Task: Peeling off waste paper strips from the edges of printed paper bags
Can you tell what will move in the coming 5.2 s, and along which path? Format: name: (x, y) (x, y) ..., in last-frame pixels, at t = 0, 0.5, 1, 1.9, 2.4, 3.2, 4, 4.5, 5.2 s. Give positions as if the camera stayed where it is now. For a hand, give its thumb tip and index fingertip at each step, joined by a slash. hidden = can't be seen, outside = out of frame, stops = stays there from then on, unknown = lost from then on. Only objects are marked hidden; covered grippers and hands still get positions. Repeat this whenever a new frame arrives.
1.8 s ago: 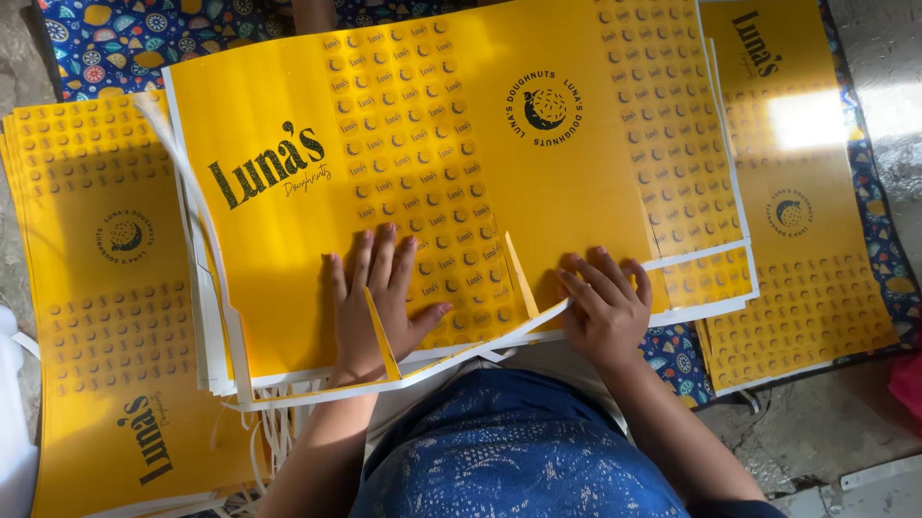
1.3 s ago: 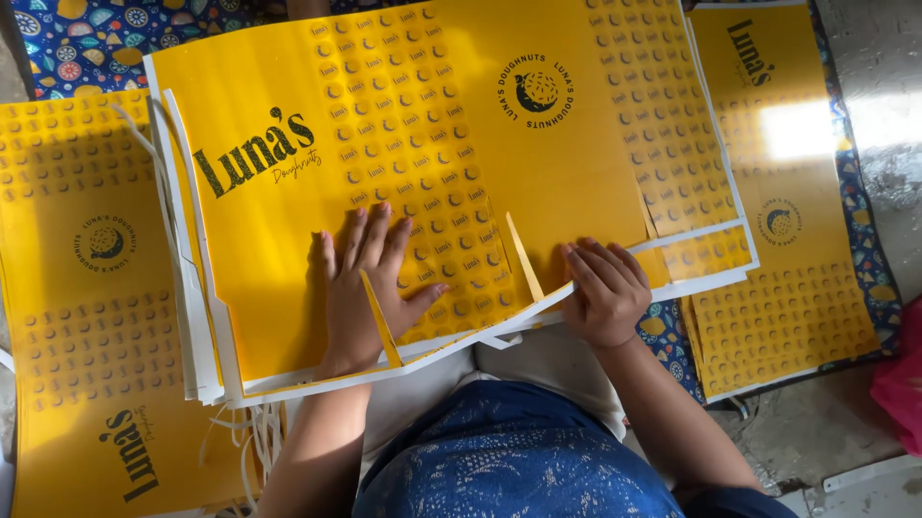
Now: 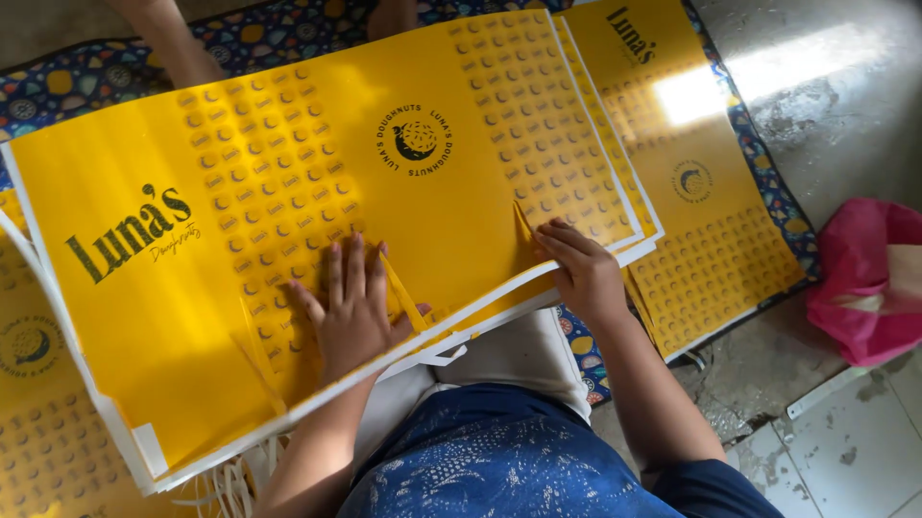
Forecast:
yellow printed paper bag sheet: (331, 209) (340, 207) (338, 204) (350, 199) (363, 185) (355, 192) (350, 188) (348, 184) (342, 190)
long white waste paper strip: (432, 332) (447, 330) (472, 311) (492, 177) (525, 199) (495, 169) (505, 176) (548, 207) (530, 238)
left hand: (406, 313)/(379, 246) (421, 307)/(379, 249) (409, 309)/(378, 248) (467, 276)/(457, 219) (478, 268)/(460, 211) (481, 271)/(462, 210) (482, 270)/(463, 211) (483, 275)/(465, 210) (485, 275)/(454, 217)
right hand: (559, 262)/(536, 238) (602, 256)/(597, 221) (645, 238)/(657, 196) (685, 144)/(625, 179) (634, 150)/(636, 129) (603, 108)/(605, 95) (572, 67)/(579, 59) outside (571, 13)/outside

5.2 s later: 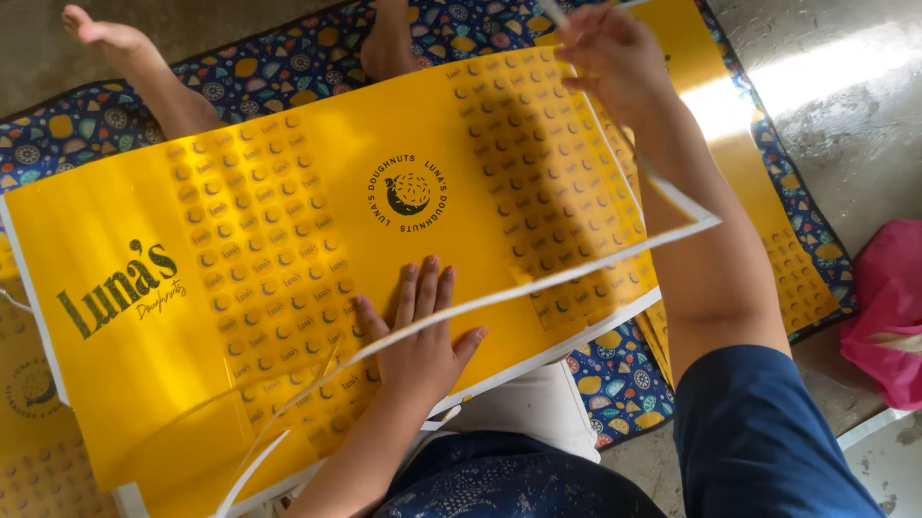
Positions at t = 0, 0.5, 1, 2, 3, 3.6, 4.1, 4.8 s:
yellow printed paper bag sheet: (329, 248) (335, 268) stops
long white waste paper strip: (533, 286) (392, 335) (387, 321) (412, 496) (330, 401) (298, 508) outside (243, 468)
left hand: (483, 331)/(449, 271) (453, 395)/(428, 321) (313, 399)/(254, 378) (436, 451)/(405, 374) (252, 423)/(277, 398) (230, 411)/(268, 370) (385, 478)/(409, 395) (115, 459)/(175, 436)
right hand: (574, 49)/(573, 28) (432, 339)/(407, 262) (401, 338)/(409, 329) (420, 448)/(417, 435) (660, 312)/(649, 310) outside/(394, 515) (380, 493)/(378, 474) (390, 500)/(384, 489)

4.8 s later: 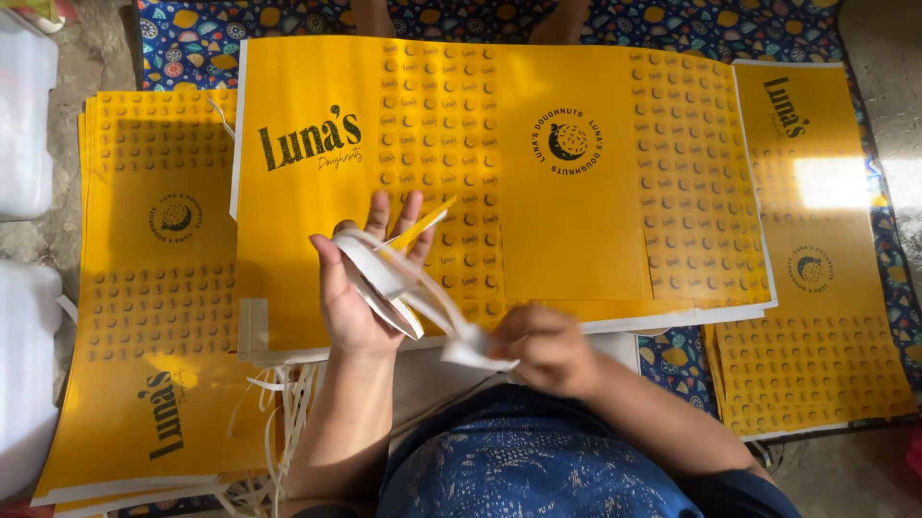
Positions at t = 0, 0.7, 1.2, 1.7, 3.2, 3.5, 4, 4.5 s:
long white waste paper strip: (403, 285) (512, 379) (391, 375) (289, 424) hidden hidden hidden hidden
left hand: (320, 235)/(363, 239) (540, 414)/(547, 319) (386, 408)/(396, 415) (314, 448)/(278, 440) (308, 246)/(250, 220) (311, 241)/(253, 223) (256, 273)/(234, 258) (263, 276)/(244, 267)
right hand: (509, 358)/(499, 353) (529, 371)/(523, 361) (414, 364)/(415, 367) (271, 408)/(269, 403) (595, 211)/(611, 165) (596, 211)/(616, 164) (511, 234)/(500, 170) (401, 351)/(377, 314)

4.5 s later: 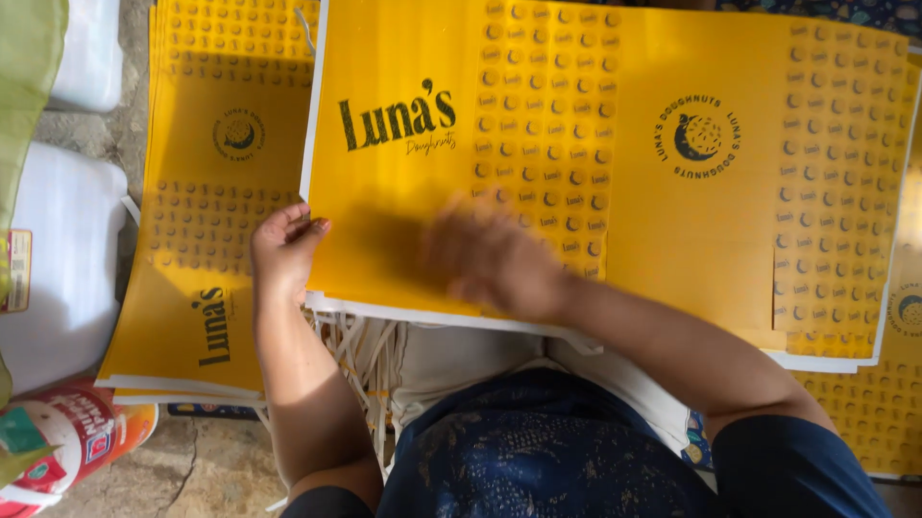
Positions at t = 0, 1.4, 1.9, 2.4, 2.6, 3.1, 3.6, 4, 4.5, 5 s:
yellow printed paper bag sheet: (612, 158) (612, 165) (611, 166) (605, 167) (604, 168) (602, 171) (602, 173) (606, 172) (607, 172) (611, 177)
left hand: (330, 223)/(312, 210) (334, 223)/(317, 208) (329, 221)/(314, 208) (318, 239)/(293, 199) (314, 239)/(297, 203) (315, 243)/(296, 205) (312, 244)/(296, 213) (315, 246)/(299, 214) (319, 250)/(307, 217) (344, 254)/(320, 208)
right hand: (464, 328)/(446, 287) (475, 383)/(420, 317) (429, 348)/(405, 276) (407, 328)/(386, 285) (369, 318)/(335, 288) (408, 322)/(341, 289) (312, 322)/(323, 314) (335, 328)/(328, 316) (335, 333)/(345, 328) (440, 330)/(420, 274)

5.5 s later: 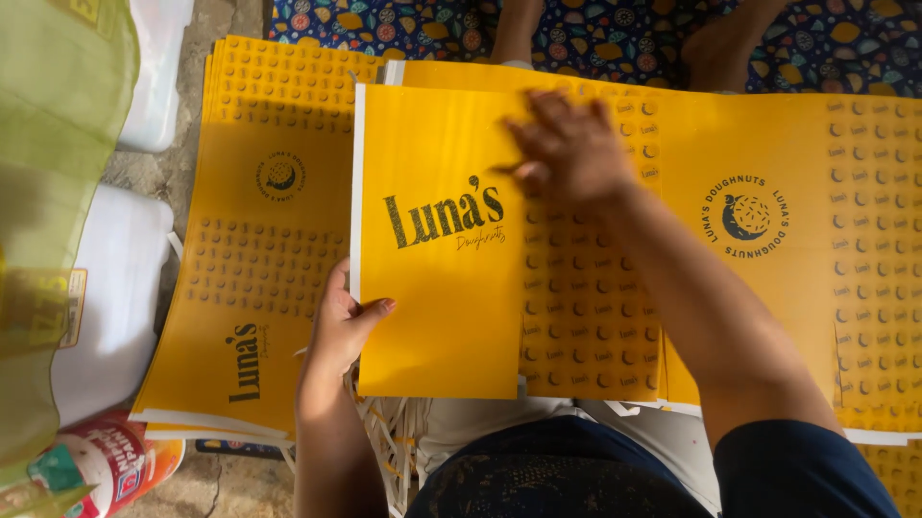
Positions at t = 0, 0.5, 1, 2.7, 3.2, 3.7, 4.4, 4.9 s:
yellow printed paper bag sheet: (660, 248) (663, 246) (661, 245) (681, 247) (682, 257) (637, 238) (590, 218) (590, 219)
left hand: (390, 303)/(362, 258) (386, 301)/(355, 257) (378, 302)/(346, 259) (361, 326)/(348, 299) (374, 320)/(358, 294) (323, 300)/(306, 270) (275, 286)/(259, 246) (269, 275)/(248, 238)
right hand: (515, 175)/(512, 122) (553, 212)/(531, 140) (566, 118)/(586, 67) unknown

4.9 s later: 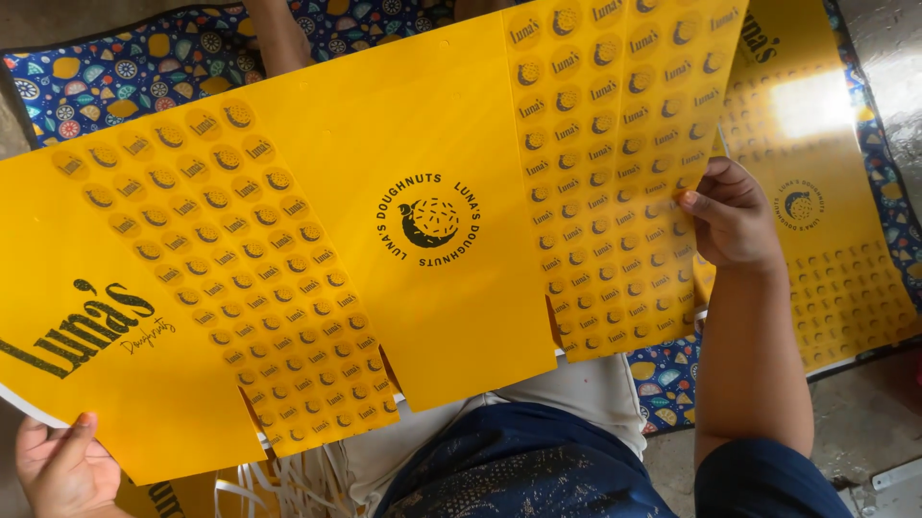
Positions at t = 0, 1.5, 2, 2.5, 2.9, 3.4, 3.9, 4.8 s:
yellow printed paper bag sheet: (339, 259) (161, 284) (86, 336) (129, 322) (122, 322) (149, 316) (111, 342) (111, 342)
left hand: (93, 416)/(53, 390) outside (187, 517)/outside (192, 504)/(192, 517) (195, 499)/outside (176, 483)/(151, 482) (184, 277)/(147, 255) (234, 224)/(190, 198)
right hand: (685, 196)/(696, 176) outside outside (95, 145)/(40, 138) (108, 155)/(50, 164) (28, 138)/outside (410, 151)/(382, 125) (546, 213)/(527, 170)

